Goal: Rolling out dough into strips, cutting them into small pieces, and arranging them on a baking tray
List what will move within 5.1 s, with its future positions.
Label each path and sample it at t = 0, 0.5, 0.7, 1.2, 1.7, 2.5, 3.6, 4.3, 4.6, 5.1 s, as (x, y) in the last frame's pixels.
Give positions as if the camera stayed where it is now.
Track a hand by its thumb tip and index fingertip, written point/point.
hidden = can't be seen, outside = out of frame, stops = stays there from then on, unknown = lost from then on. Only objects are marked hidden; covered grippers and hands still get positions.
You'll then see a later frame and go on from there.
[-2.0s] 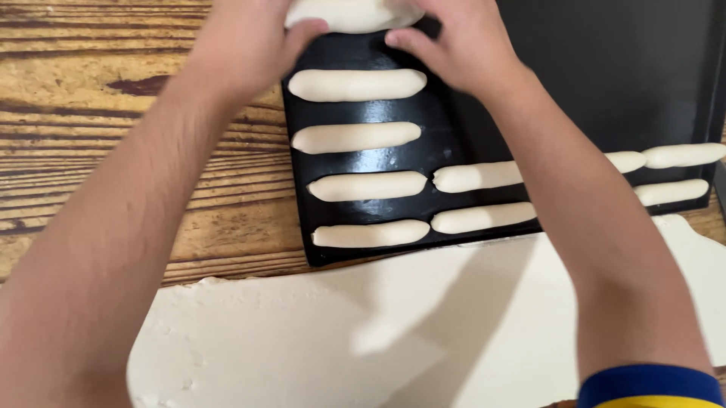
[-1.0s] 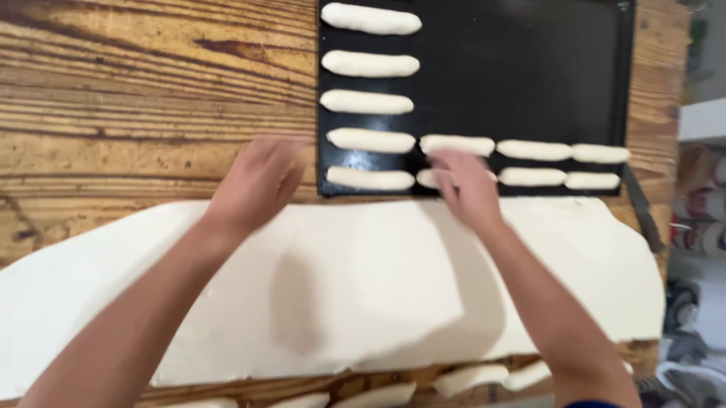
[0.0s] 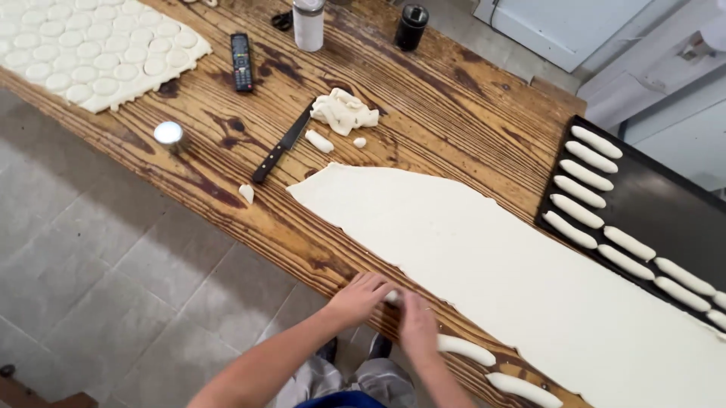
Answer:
white dough roll: (392, 297) (392, 290) (384, 303) (390, 290) (385, 301) (390, 302) (483, 312) (624, 227) (627, 226) (622, 221)
left hand: (375, 307)/(398, 286) (391, 289)/(395, 264) (374, 306)/(384, 285) (386, 288)/(392, 269) (380, 298)/(385, 272) (399, 322)/(399, 279) (472, 317)/(474, 306) (605, 221)/(612, 215) (607, 221)/(614, 216) (466, 262)/(471, 252)
right hand: (405, 304)/(401, 287) (396, 296)/(407, 275) (392, 315)/(399, 296) (396, 297)/(414, 274) (388, 307)/(405, 282) (381, 305)/(402, 278) (505, 323)/(495, 307) (637, 240)/(646, 224) (643, 240)/(648, 229) (609, 333)/(606, 318)

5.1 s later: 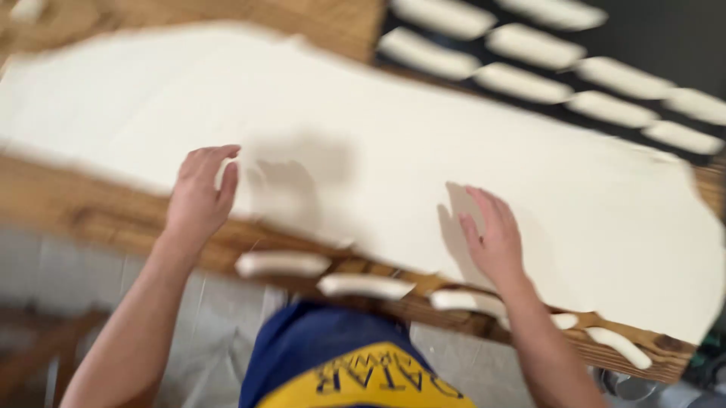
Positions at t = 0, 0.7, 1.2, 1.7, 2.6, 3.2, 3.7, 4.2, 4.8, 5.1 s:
white dough roll: (282, 264) (233, 259) (233, 266) (241, 266) (239, 254) (238, 245) (229, 265) (240, 259) (303, 265) (472, 112)
left hand: (237, 168)/(244, 151) (208, 282)/(213, 255) (201, 299)/(212, 258) (209, 281)/(201, 255) (211, 256)/(217, 202) (201, 282)/(206, 232) (196, 285)/(202, 263) (218, 277)/(222, 244) (287, 276)/(301, 256) (450, 118)/(466, 94)
right hand: (459, 213)/(465, 190) (236, 277)/(229, 254) (236, 284)/(237, 256) (231, 286)/(252, 261) (238, 224)/(251, 188) (237, 249)/(247, 217) (230, 278)/(231, 259) (234, 272)/(233, 249) (298, 293)/(295, 260) (491, 133)/(497, 100)

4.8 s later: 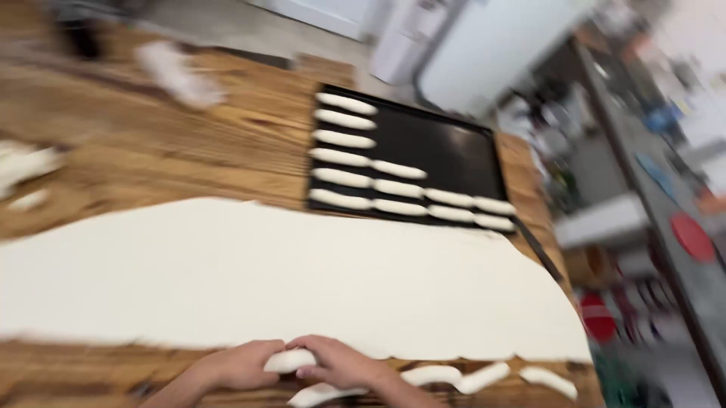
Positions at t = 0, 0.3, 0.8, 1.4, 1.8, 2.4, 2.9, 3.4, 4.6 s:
white dough roll: (290, 360) (390, 217) (401, 145) stops
white dough roll: (323, 393) (323, 393) (323, 393) (323, 393) (323, 393) (323, 393) (339, 383) (332, 369) (326, 396)
left hand: (278, 372)/(286, 355) (375, 223)/(380, 210) (390, 150)/(392, 141) (387, 150)/(389, 136) (387, 151)/(392, 139) (334, 323)/(336, 305) (327, 396)/(333, 370) (326, 353)/(318, 324) (320, 404)/(318, 373)
right hand: (299, 369)/(289, 343) (403, 227)/(399, 209) (414, 152)/(411, 140) (416, 155)/(413, 142) (416, 150)/(414, 139) (422, 328)/(415, 308) (352, 399)/(349, 376) (338, 357)/(346, 326) (324, 406)/(337, 367)

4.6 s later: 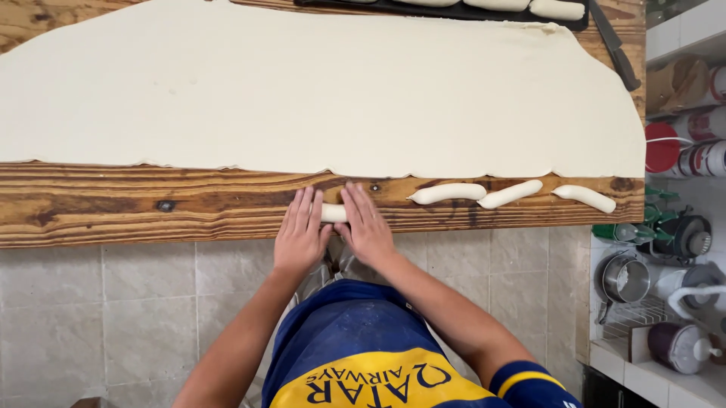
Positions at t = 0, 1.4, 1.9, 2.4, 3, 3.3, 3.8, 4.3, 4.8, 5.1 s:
white dough roll: (334, 213) (373, 134) outside outside stops
white dough roll: (448, 193) (448, 193) hidden hidden (460, 183) (410, 187) (381, 185) (379, 219) (379, 196) (381, 190)
left hand: (327, 219)/(321, 191) (357, 155)/(361, 138) outside unknown
right hand: (333, 222)/(343, 187) (393, 134)/(387, 113) outside unknown

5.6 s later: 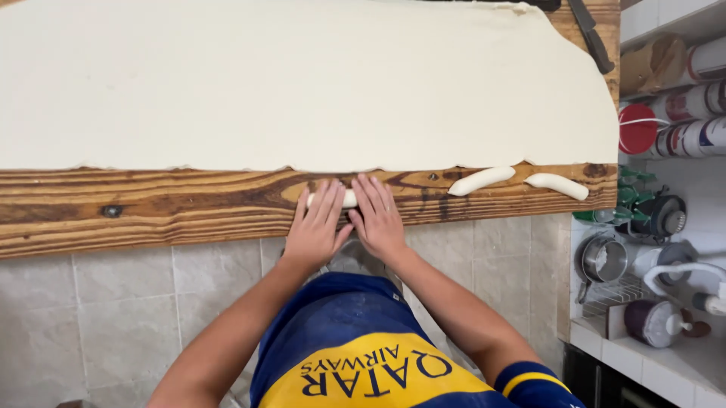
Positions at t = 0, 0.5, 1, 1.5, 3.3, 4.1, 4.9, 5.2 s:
white dough roll: (481, 179) (481, 179) (481, 179) (481, 179) (481, 179) (481, 179) (465, 171) (463, 205)
left hand: (354, 220)/(343, 184) (322, 233)/(308, 204) (339, 214)/(342, 190) (341, 188)/(336, 154) unknown
right hand: (352, 210)/(354, 178) (372, 227)/(383, 199) (349, 209)/(348, 186) (345, 184)/(350, 153) unknown

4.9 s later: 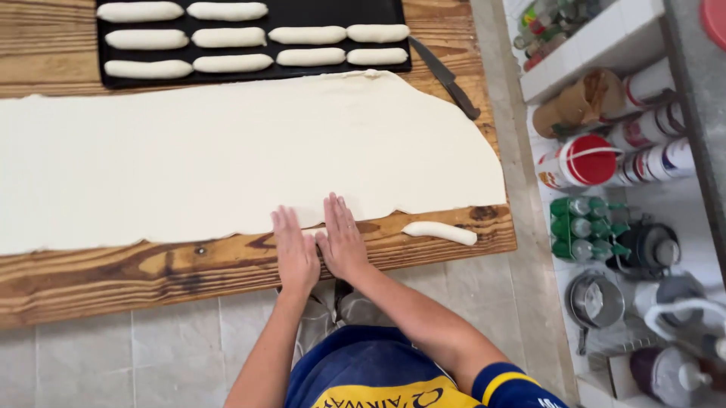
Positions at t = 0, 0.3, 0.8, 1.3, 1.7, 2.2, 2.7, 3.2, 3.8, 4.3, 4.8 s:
white dough roll: (314, 233) (318, 268) (307, 269) (317, 206) outside outside hidden hidden hidden hidden outside
white dough roll: (440, 231) (440, 231) (440, 231) (440, 231) (440, 231) (440, 231) (435, 225) (436, 230) (440, 242) (440, 243) (404, 152)
left hand: (310, 241)/(291, 216) (305, 277)/(312, 257) (321, 284)/(318, 262) (302, 223)/(301, 202) (291, 23)/(294, 5) (280, 21)/(284, 1) (410, 236)/(427, 216) (433, 243)/(437, 223) (434, 250)/(442, 235) (449, 253)/(441, 228) (392, 159)/(391, 141)
right hand: (318, 239)/(324, 207) (325, 274)/(320, 251) (327, 286)/(317, 261) (332, 210)/(326, 189) (319, 18)/outside (325, 4)/outside (447, 236)/(457, 212) (450, 241)/(449, 218) (454, 247)/(448, 231) (448, 250)/(446, 228) (424, 150)/(416, 130)

